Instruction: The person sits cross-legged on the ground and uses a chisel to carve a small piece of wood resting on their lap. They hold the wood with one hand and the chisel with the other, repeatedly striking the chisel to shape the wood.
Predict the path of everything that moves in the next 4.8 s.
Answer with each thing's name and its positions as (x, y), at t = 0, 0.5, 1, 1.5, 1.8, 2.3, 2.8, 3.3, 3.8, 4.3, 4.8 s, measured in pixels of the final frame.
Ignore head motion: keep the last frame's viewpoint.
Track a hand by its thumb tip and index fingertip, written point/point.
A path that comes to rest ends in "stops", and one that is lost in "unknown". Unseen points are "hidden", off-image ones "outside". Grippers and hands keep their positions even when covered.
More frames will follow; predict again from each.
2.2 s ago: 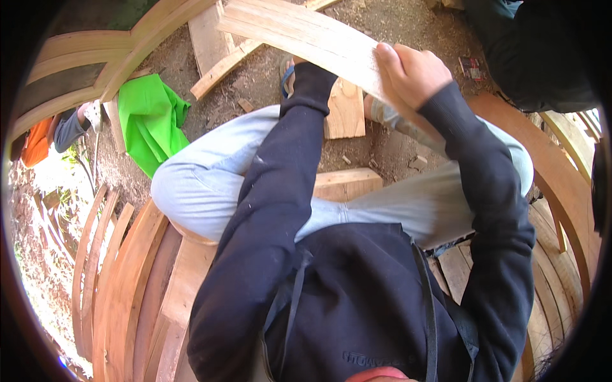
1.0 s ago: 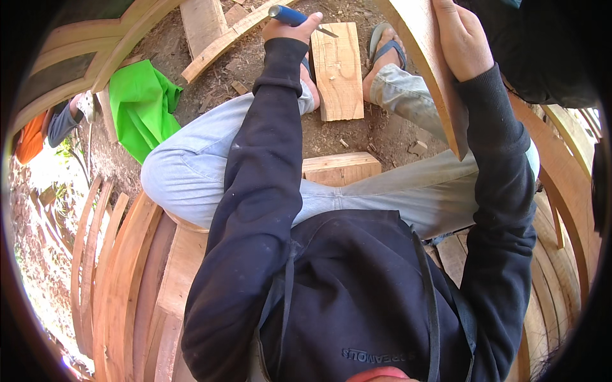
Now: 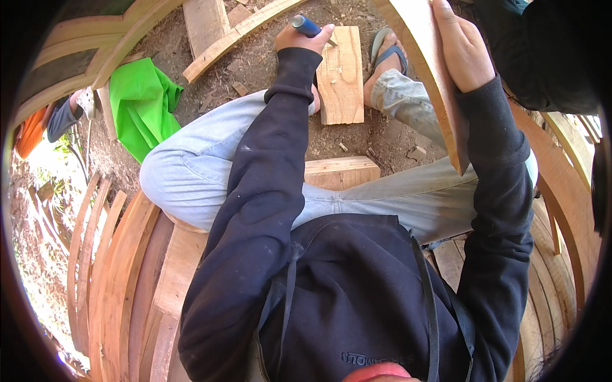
blue-handled chisel: (313, 32) (314, 31) (337, 27) (312, 31) (270, 24) (302, 28) (301, 31) (313, 30) (310, 31) (306, 33) (311, 33)
curved wooden plank: (421, 48) (415, 50) (446, 41) (364, 25) (426, 38) (417, 43) (412, 45) (393, 44) (362, 38) (372, 26) (428, 44)
left hand: (333, 29)/(310, 33) (336, 28)/(314, 32) (349, 27)/(330, 21) (325, 11)/(307, 4) (281, 12)/(263, 17) (315, 23)/(300, 27) (316, 25)/(300, 32) (330, 28)/(312, 25) (348, 22)/(333, 13) (321, 11)/(306, 13) (323, 27)/(306, 31)
right hand: outside/(419, 26) (431, 3)/(413, 31) (476, 17)/(425, 38) (405, 13)/(402, 37) outside/(421, 21) (443, 5)/(419, 29) (440, 6)/(416, 30) (421, 18)/(406, 35) (405, 14)/(402, 36) (408, 11)/(408, 31) (465, 8)/(437, 30)

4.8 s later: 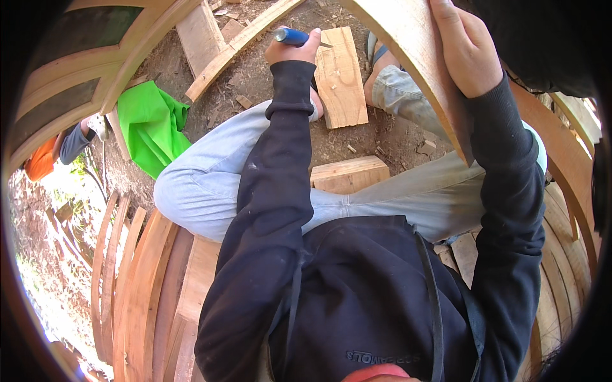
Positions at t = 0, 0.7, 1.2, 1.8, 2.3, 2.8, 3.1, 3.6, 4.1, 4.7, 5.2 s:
blue-handled chisel: (303, 40) (306, 43) (305, 43) hidden hidden (268, 51) (288, 52) (289, 64) (286, 73) (297, 70) (299, 71)
curved wooden plank: (411, 38) (401, 43) (399, 46) (360, 24) (474, 72) (386, 30) (423, 26) (547, 95) (555, 109) (555, 136) (552, 132)
left hand: (314, 33)/(298, 39) (318, 34)/(304, 42) (320, 34)/(304, 42) (350, 23)/(341, 10) (335, 29)/(319, 26) (276, 36)/(275, 37) (301, 53)/(301, 44) (301, 63)/(290, 57) (296, 68)/(289, 67) (305, 68)/(299, 66) (308, 69)/(303, 67)
right hand: outside/(419, 22) outside/(410, 28) (420, 2)/(409, 31) (402, 15)/(407, 34) (440, 5)/(438, 15) outside outside unknown

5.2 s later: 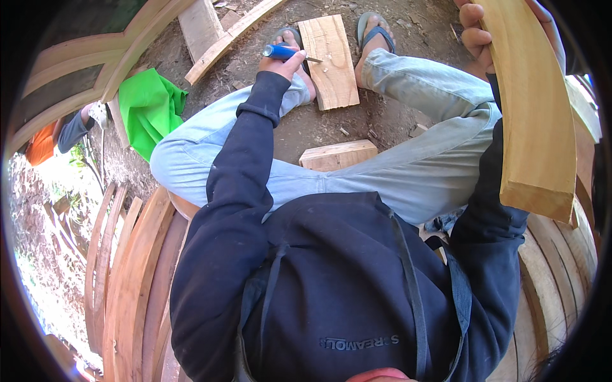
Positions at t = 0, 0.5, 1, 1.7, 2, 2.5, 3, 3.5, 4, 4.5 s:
blue-handled chisel: (294, 55) (296, 54) (340, 49) (329, 51) (307, 48) (289, 38) (299, 43) stops
curved wooden plank: (531, 76) (526, 75) (355, 34) (326, 23) (324, 17) (425, 46) (410, 40) (409, 42) (405, 44) (403, 44)
left hand: (302, 53)/(297, 52) (306, 53)/(298, 53) (341, 55)/(332, 50) (335, 54)/(327, 52) (317, 50)/(310, 45) (296, 31)/(294, 31) (310, 42)/(300, 44) (312, 46)/(301, 48) stops

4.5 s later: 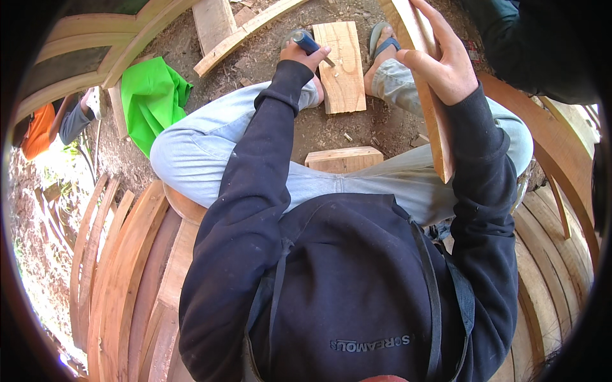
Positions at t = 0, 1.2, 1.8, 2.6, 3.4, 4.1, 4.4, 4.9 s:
blue-handled chisel: (314, 49) (331, 53) (324, 51) (337, 57) (311, 44) (316, 49) stops
curved wooden plank: (421, 54) (396, 59) (395, 59) (365, 45) (390, 45) (392, 55) stops
left hand: (327, 51)/(316, 50) (345, 61)/(329, 55) (338, 56)/(324, 49) (351, 51)/(340, 43) (313, 44)/(308, 45) (330, 52)/(318, 48) stops
right hand: (404, 55)/(414, 2) (385, 73)/(392, 19) (385, 72)/(397, 16) (373, 94)/(369, 33) (388, 77)/(386, 16) (392, 79)/(387, 19) stops

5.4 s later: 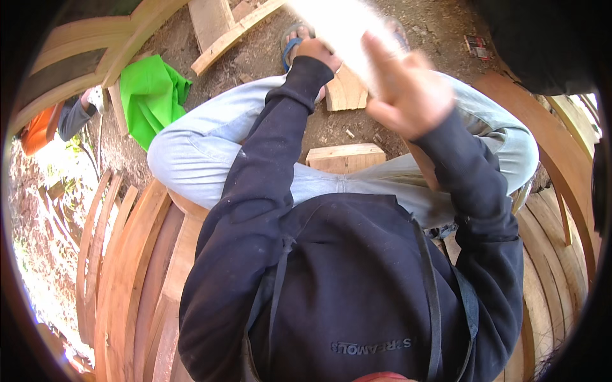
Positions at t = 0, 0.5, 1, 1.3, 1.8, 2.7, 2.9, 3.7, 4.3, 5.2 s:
blue-handled chisel: (320, 41) (322, 38) (314, 42) (314, 43) (330, 41) (321, 42) (333, 41) (314, 39) (299, 37) (312, 43)
curved wooden plank: (359, 48) (417, 45) (423, 51) (422, 52) (408, 58) (412, 56) (412, 57) (351, 63) (388, 56) (383, 58)
left hand: (345, 40)/(339, 28) (327, 40)/(315, 35) (322, 44)/(316, 40) (328, 48)/(316, 44) (346, 50)/(327, 46) (338, 49)/(321, 43) (347, 53)/(331, 47) (343, 36)/(334, 16) (308, 38)/(305, 35) (327, 49)/(315, 43)
right hand: (383, 98)/(374, 33) (401, 66)/(411, 2) (415, 70)/(429, 4) (413, 69)/(426, 5) (401, 85)/(413, 7) (401, 78)/(417, 8) (402, 85)/(425, 1) (378, 107)/(360, 48) (393, 87)/(389, 12) (391, 94)/(382, 23)

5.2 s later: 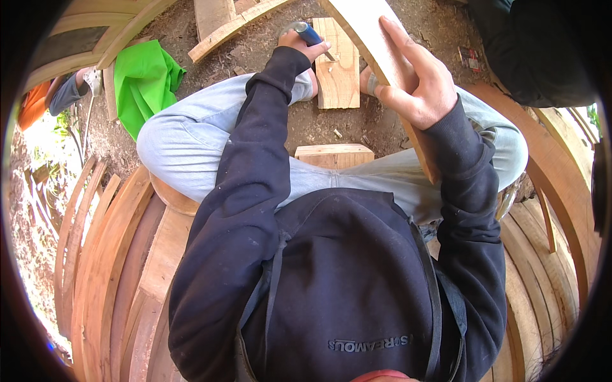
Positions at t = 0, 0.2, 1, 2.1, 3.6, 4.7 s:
blue-handled chisel: (315, 40) (316, 40) (318, 39) (318, 39) hidden (293, 22)
curved wooden plank: (385, 55) (387, 57) (383, 58) (381, 60) (358, 63) (424, 45)
left hand: (328, 47)/(317, 40) (328, 47)/(317, 40) (327, 46)/(313, 39) (333, 43)/(317, 43) (340, 40)/(333, 30) (299, 20)/(298, 18)
right hand: (390, 90)/(388, 23) (391, 92)/(390, 24) (385, 92)/(382, 22) (382, 94)/(379, 25) (379, 95)/(379, 33) (413, 58)/(431, 5)

